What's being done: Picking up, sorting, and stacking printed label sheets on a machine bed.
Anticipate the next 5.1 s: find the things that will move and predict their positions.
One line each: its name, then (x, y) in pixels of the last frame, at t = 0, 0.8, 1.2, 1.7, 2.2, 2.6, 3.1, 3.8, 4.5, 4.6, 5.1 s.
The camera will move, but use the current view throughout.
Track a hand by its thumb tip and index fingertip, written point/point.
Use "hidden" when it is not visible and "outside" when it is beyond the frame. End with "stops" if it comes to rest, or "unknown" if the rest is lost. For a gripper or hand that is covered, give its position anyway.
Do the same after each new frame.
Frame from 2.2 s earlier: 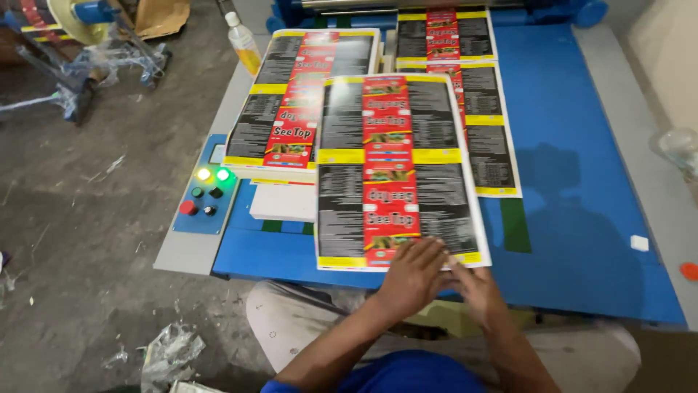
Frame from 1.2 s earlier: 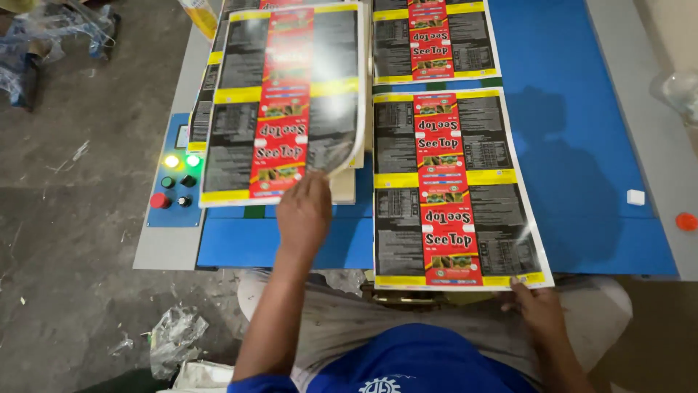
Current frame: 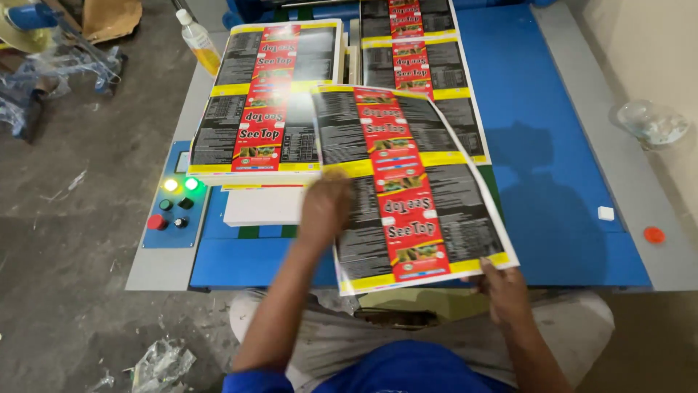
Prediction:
printed See Top label sheet: (404, 180) (436, 203) (426, 156) (421, 98) (421, 98) (421, 98) (421, 98) (421, 98) hidden hidden hidden
printed See Top label sheet: (269, 93) (287, 133) (290, 137) (354, 165) (434, 202) (449, 214) (425, 166) (401, 60) stops
printed See Top label sheet: hidden hidden hidden (270, 91) (270, 91) (277, 122) (289, 139) (377, 183) (459, 223) (452, 221) (428, 167)
printed See Top label sheet: hidden hidden hidden hidden hidden hidden hidden (279, 97) (273, 123) (280, 133) (283, 139)
left hand: (348, 195)/(346, 178) (320, 214)/(319, 204) (328, 215)/(328, 203) (413, 260)/(415, 238) (315, 181)/(290, 151) (293, 198)/(295, 188) (323, 218)/(320, 205) (416, 266)/(413, 234) (290, 202)/(293, 190) (301, 211)/(303, 200) (310, 220)/(309, 207)
right hand: (481, 260)/(477, 257) (512, 299)/(508, 300) (492, 227)/(488, 225) (432, 258)/(426, 246) (521, 298)/(516, 290) (532, 321)/(526, 314) (492, 239)/(487, 238) (463, 273)/(462, 264) (533, 326)/(532, 317) (526, 324)/(524, 318) (490, 240)/(490, 237)

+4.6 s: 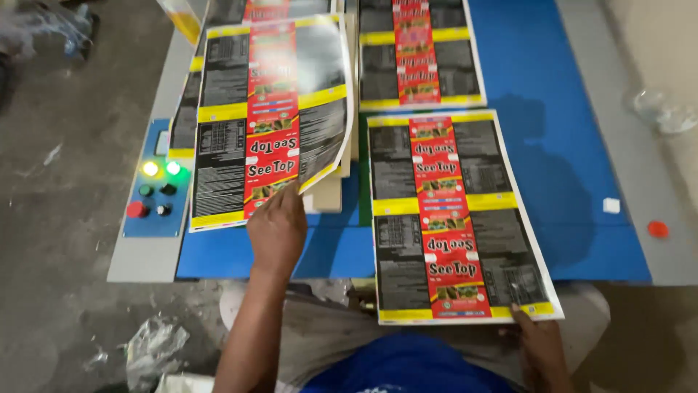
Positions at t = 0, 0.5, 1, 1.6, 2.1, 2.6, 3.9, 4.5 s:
printed See Top label sheet: (449, 207) (427, 151) (408, 61) (408, 61) (408, 61) (408, 61) hidden hidden
printed See Top label sheet: (273, 111) (274, 119) (330, 157) (444, 196) (435, 210) (424, 149) (408, 42) (408, 42)
printed See Top label sheet: hidden hidden (244, 68) (244, 68) (275, 132) (272, 130) (445, 214) (425, 163)
printed See Top label sheet: hidden hidden hidden hidden hidden hidden (258, 99) (277, 131)
left hand: (294, 195)/(296, 184) (303, 204)/(302, 191) (398, 256)/(403, 234) (311, 166)/(289, 135) (306, 218)/(307, 200) (307, 218)/(306, 197) (279, 185)/(280, 170) (306, 211)/(306, 197)
right hand: (513, 308)/(511, 301) (483, 225)/(483, 222) (440, 247)/(435, 236) (531, 292)/(532, 282) (506, 303)/(507, 300) (486, 228)/(482, 222) (513, 308)/(515, 299) (481, 229)/(481, 224)

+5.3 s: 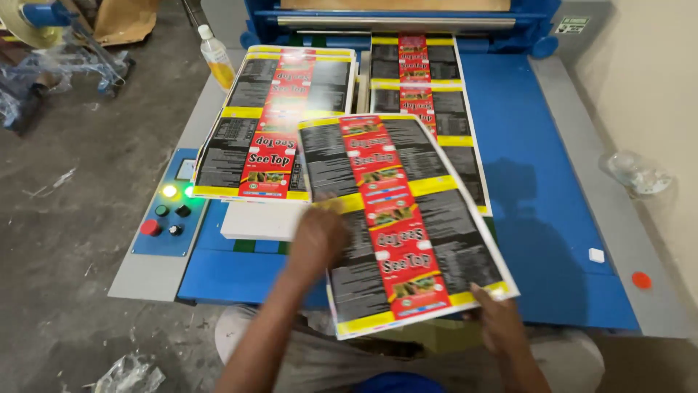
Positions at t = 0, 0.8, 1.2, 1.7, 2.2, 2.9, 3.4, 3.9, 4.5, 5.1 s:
printed See Top label sheet: (395, 210) (439, 237) (433, 197) (429, 93) (429, 93) (429, 93) (429, 93) (429, 93) (429, 93) hidden
printed See Top label sheet: (281, 117) (292, 136) (302, 146) (348, 185) (430, 222) (434, 233) (426, 192) (415, 46) stops
printed See Top label sheet: hidden hidden hidden (281, 104) (281, 104) (294, 148) (295, 162) (369, 196) (436, 232) (426, 230)
printed See Top label sheet: hidden hidden hidden hidden hidden hidden hidden (290, 119) (285, 119) (302, 148)
left hand: (347, 227)/(344, 207) (294, 212)/(296, 198) (314, 224)/(316, 211) (398, 284)/(397, 266) (316, 203)/(298, 174) (310, 214)/(307, 211) (312, 239)/(313, 229) (405, 292)/(412, 273) (294, 211)/(298, 191) (313, 228)/(313, 214)
right hand: (474, 289)/(476, 282) (506, 352)/(504, 351) (489, 276)/(490, 272) (427, 289)/(422, 273) (499, 315)/(494, 311) (491, 343)/(487, 338) (472, 275)/(467, 270) (437, 285)/(433, 276) (506, 333)/(507, 324) (495, 337)/(493, 341)

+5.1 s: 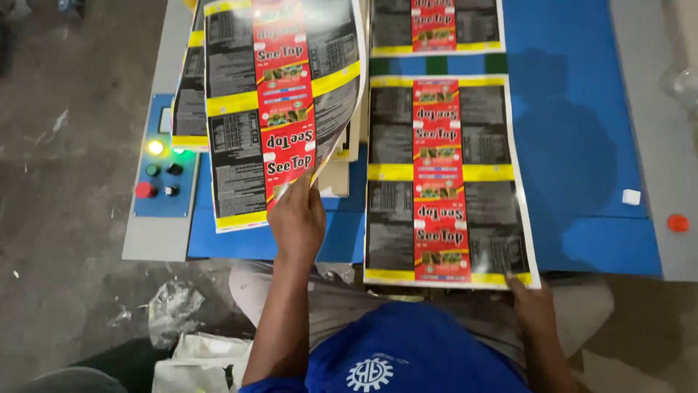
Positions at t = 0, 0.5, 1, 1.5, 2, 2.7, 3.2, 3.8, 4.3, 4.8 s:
printed See Top label sheet: (442, 175) (437, 106) (439, 6) (439, 6) (439, 6) (439, 6) (439, 6) hidden hidden hidden
printed See Top label sheet: (284, 100) (280, 109) (368, 144) (458, 180) (444, 167) outside stops
printed See Top label sheet: hidden hidden (250, 49) (265, 59) (288, 87) (333, 120) (427, 147) (454, 182) (437, 125) (442, 76)
printed See Top label sheet: hidden hidden hidden hidden hidden (245, 37) (245, 37) (262, 56) (274, 95) (325, 126)
left hand: (312, 185)/(311, 169) (319, 197)/(315, 175) (406, 234)/(407, 203) (302, 167)/(291, 143) (314, 178)/(312, 165) (387, 223)/(393, 201) (318, 152)/(309, 130) (289, 149)/(289, 136) (319, 183)/(319, 172) (396, 223)/(395, 203)
right hand: (509, 275)/(506, 277) (502, 198)/(496, 194) (451, 219)/(449, 206) (519, 274)/(524, 262) (502, 261)/(503, 260) (443, 226)/(437, 212) (498, 242)/(499, 233) (521, 283)/(518, 282) (495, 205)/(493, 206) (434, 226)/(429, 211)

